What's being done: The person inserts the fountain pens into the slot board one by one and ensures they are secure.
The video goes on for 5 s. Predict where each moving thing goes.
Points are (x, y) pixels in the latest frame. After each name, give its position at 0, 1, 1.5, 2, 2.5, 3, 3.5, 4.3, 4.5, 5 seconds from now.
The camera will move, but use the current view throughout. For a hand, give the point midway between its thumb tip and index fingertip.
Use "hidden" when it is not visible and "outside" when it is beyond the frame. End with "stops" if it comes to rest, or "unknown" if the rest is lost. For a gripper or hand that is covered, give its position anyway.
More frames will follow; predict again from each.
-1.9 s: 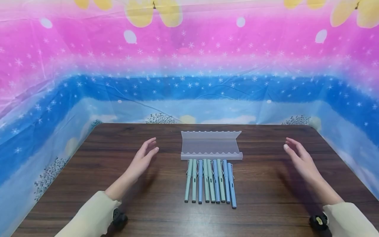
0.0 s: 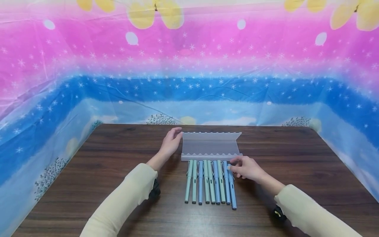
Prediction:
blue fountain pen: (232, 186) (242, 188) (241, 188) (239, 189) (242, 190) (242, 179) (240, 161) (238, 141) (239, 137) (240, 136)
right hand: (224, 163) (228, 167) (227, 167) (227, 167) (228, 167) (228, 156) (231, 141) (231, 124) (232, 121) (234, 120)

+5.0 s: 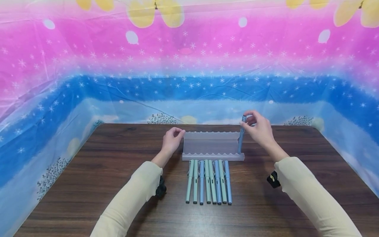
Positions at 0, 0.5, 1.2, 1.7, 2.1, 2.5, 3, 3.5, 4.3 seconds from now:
right hand: (236, 119) (233, 123) (232, 123) (231, 123) (231, 122) (234, 121) (236, 127) (227, 146) (219, 162)

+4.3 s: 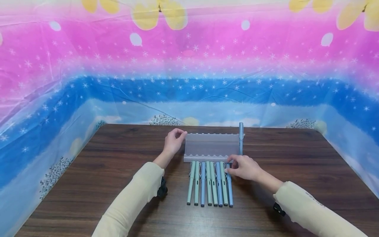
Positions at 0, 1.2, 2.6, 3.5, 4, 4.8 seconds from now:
blue fountain pen: (229, 184) (241, 187) (242, 159) (240, 139) (237, 136) (236, 140)
right hand: (221, 164) (222, 168) (232, 139) (232, 122) (230, 119) (230, 126)

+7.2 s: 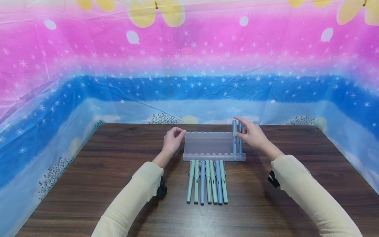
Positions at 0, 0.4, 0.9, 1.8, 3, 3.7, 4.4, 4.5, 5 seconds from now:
green fountain pen: (223, 181) (223, 181) (223, 181) (223, 181) (229, 184) (237, 183) (237, 182) (236, 182) (234, 175)
right hand: (229, 125) (229, 126) (224, 139) (221, 158) (220, 164) (218, 167) (218, 166) (218, 165) (216, 157)

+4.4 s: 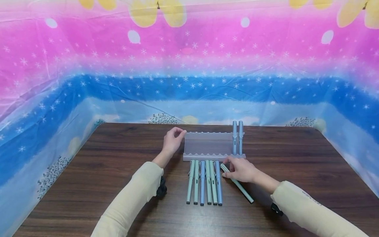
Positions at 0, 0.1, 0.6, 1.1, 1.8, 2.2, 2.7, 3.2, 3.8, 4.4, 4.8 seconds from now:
green fountain pen: (237, 183) (236, 182) (234, 176) (233, 167) (231, 148) (231, 141) (231, 137) (229, 137) stops
right hand: (218, 167) (218, 166) (216, 158) (218, 148) (220, 131) (221, 125) (222, 121) (222, 122) (221, 126) stops

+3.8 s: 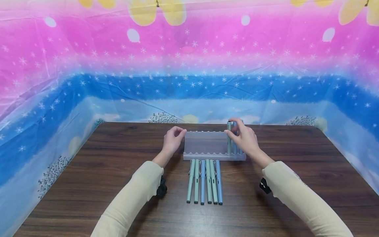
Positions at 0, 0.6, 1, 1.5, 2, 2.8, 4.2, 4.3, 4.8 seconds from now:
right hand: (221, 125) (222, 126) (223, 125) (223, 125) (223, 125) (223, 124) (219, 152) (218, 156) (213, 162)

